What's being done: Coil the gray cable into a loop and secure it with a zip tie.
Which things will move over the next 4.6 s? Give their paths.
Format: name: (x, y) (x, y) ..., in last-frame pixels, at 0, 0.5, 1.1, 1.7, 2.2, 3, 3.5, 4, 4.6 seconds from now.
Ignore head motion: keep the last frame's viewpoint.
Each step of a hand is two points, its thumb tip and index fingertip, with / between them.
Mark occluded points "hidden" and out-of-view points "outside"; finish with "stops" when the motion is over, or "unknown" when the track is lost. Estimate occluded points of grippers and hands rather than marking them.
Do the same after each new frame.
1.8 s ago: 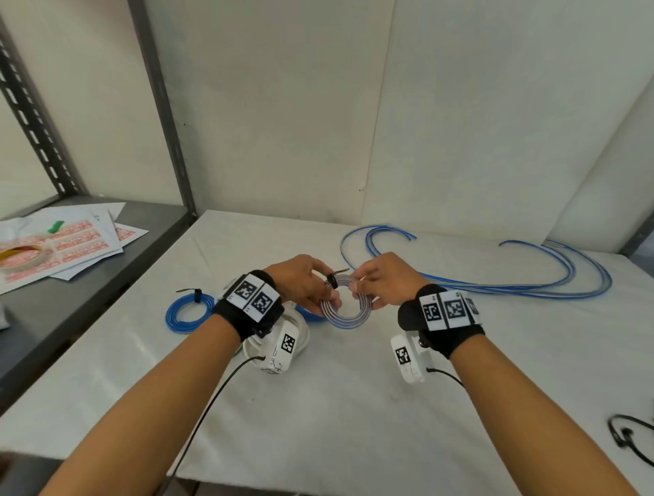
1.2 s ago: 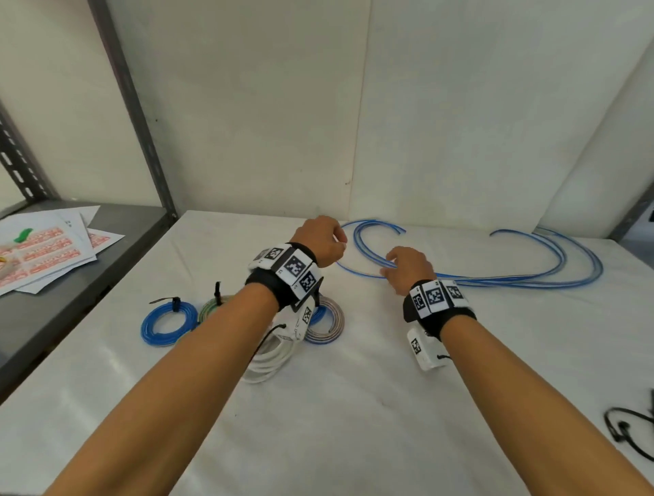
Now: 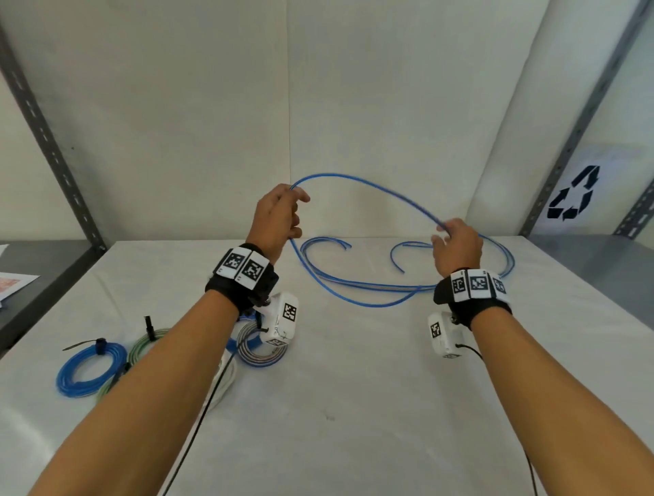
blue cable: (363, 220) (333, 199) (319, 231) (306, 246) (313, 249) (296, 247) (289, 230) (293, 242) (288, 237)
left hand: (296, 190)/(304, 203) (266, 188)/(283, 203) (257, 221)/(275, 221) (283, 221)/(286, 211) (304, 236)/(313, 235) (291, 243)/(295, 241) (279, 226)/(285, 224) (293, 213)/(282, 242) (292, 210)/(277, 235)
right hand: (438, 234)/(439, 229) (409, 187)/(408, 172) (402, 201)/(363, 211) (342, 240)/(337, 233) (319, 234)/(310, 226) (319, 222)/(321, 223) (315, 218)/(312, 214) (306, 231)/(302, 223) (326, 210)/(325, 204)

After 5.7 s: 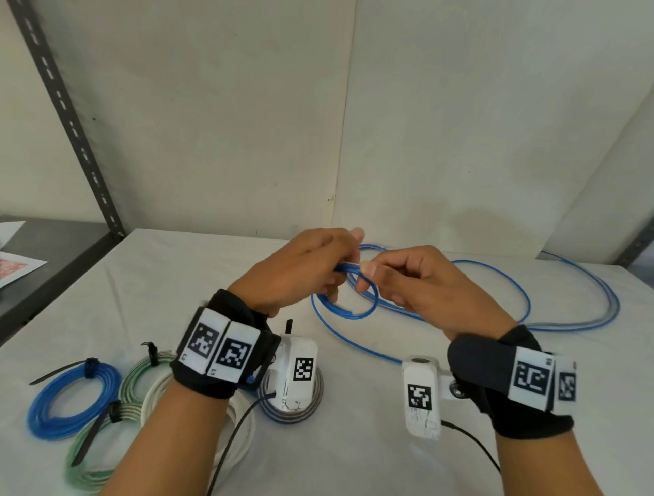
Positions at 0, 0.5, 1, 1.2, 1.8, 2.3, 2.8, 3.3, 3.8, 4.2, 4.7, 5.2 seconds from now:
blue cable: (347, 290) (334, 261) (338, 248) (347, 274) (335, 242) (344, 272) (341, 269) (330, 244) (347, 283) (339, 262) (345, 243) (347, 290)
left hand: (356, 230)/(351, 268) (330, 203)/(313, 248) (317, 198)/(320, 235) (343, 228)/(341, 270) (314, 199)/(301, 227) (334, 224)/(344, 273) (343, 220)/(327, 266) (315, 201)/(296, 227) (355, 227)/(350, 277) (332, 213)/(326, 251) (323, 203)/(324, 236) (362, 235)/(345, 286)
right hand: (369, 261)/(362, 288) (377, 247)/(351, 261) (372, 236)/(349, 265) (378, 248)/(366, 280) (384, 237)/(353, 243) (379, 251)/(358, 274) (372, 248)/(352, 269) (372, 242)/(341, 248) (372, 259)/(355, 280) (381, 243)/(354, 259) (389, 236)/(359, 247) (372, 264)/(355, 290)

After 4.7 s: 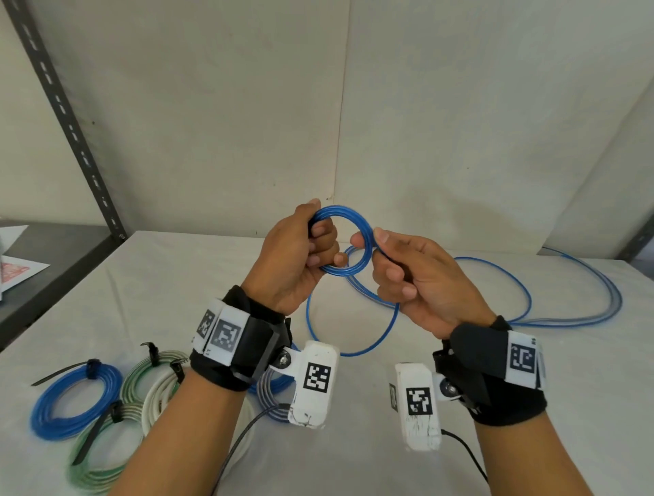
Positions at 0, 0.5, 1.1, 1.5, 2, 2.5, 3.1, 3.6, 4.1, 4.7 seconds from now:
blue cable: (340, 240) (343, 287) (322, 234) (324, 230) (338, 290) (327, 248) (342, 256) (343, 283) (331, 238) (340, 240)
left hand: (318, 201)/(319, 234) (358, 232)/(340, 283) (310, 189)/(289, 222) (302, 191)/(291, 221) (351, 241)/(333, 285) (317, 204)/(305, 238) (327, 211)/(331, 256) (352, 228)/(345, 273) (308, 195)/(299, 225) (307, 202)/(311, 231)
right hand: (384, 233)/(354, 244) (368, 261)/(351, 287) (379, 235)/(346, 244) (365, 232)/(334, 243) (360, 265)/(346, 291) (372, 237)/(345, 243) (381, 235)/(355, 261) (368, 246)/(347, 276) (373, 227)/(339, 244) (378, 220)/(377, 231)

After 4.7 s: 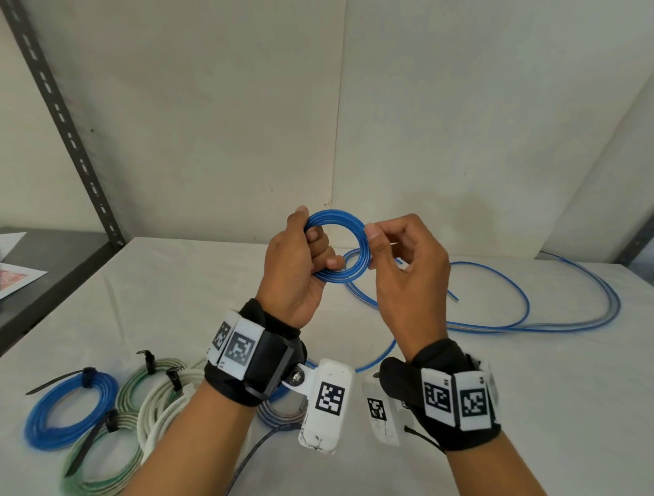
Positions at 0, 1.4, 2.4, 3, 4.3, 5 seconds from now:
blue cable: (336, 246) (337, 263) (338, 261) (332, 242) (336, 269) (311, 235)
left hand: (304, 209)/(307, 238) (327, 246)/(330, 250) (326, 242)/(330, 234) (317, 220)/(320, 212) (331, 220)/(322, 252) (288, 197)/(285, 226)
right hand: (373, 227)/(373, 238) (367, 247)/(365, 242) (369, 240)/(372, 237) (373, 237)/(370, 235) (362, 249)/(353, 240) (356, 238)/(324, 249)

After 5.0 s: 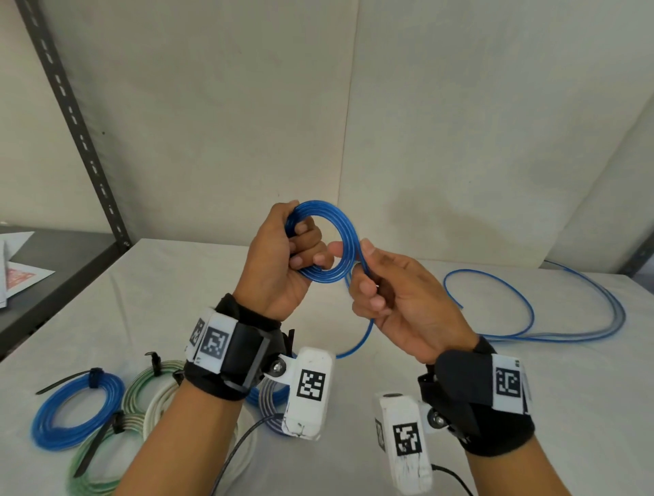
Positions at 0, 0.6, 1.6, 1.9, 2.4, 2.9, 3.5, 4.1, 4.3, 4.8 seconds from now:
blue cable: (321, 241) (348, 289) (354, 252) (357, 270) (345, 260) (333, 246) (357, 277) (324, 240) (320, 236) (335, 234)
left hand: (298, 203)/(296, 232) (354, 228)/(331, 283) (332, 200)/(349, 238) (347, 218)/(343, 257) (332, 214)/(328, 248) (310, 203)/(313, 234) (343, 230)/(340, 262) (294, 205)/(296, 232) (289, 204)/(294, 230) (300, 206)/(312, 233)
right hand: (366, 245)/(333, 255) (381, 259)/(360, 283) (390, 231)/(388, 226) (414, 222)/(408, 224) (403, 227)/(397, 228) (366, 244)/(369, 239) (381, 247)/(368, 237) (365, 249)/(362, 238) (355, 251)/(356, 229) (360, 248)/(369, 218)

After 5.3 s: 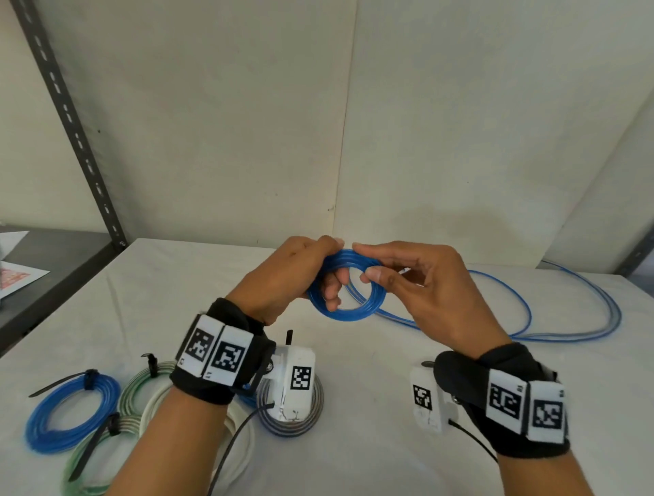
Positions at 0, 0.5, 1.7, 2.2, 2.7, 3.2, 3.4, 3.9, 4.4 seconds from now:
blue cable: (346, 284) (348, 275) (342, 276) (353, 284) (436, 367) (486, 433) (491, 438) (489, 436) (446, 374)
black zip tie: hidden hidden hidden hidden outside outside outside outside (570, 382)
left hand: (339, 238)/(342, 282) (339, 227)/(334, 263) (336, 225)/(331, 261) (345, 235)/(348, 270) (438, 319)/(421, 348) (498, 381)/(478, 410) (503, 385)/(484, 412) (501, 382)/(483, 412) (448, 325)/(443, 350)
right hand: (370, 267)/(356, 246) (373, 251)/(379, 245) (356, 262)/(364, 246) (370, 268)/(365, 243) (447, 350)/(446, 327) outside outside outside (533, 345)/(529, 311)

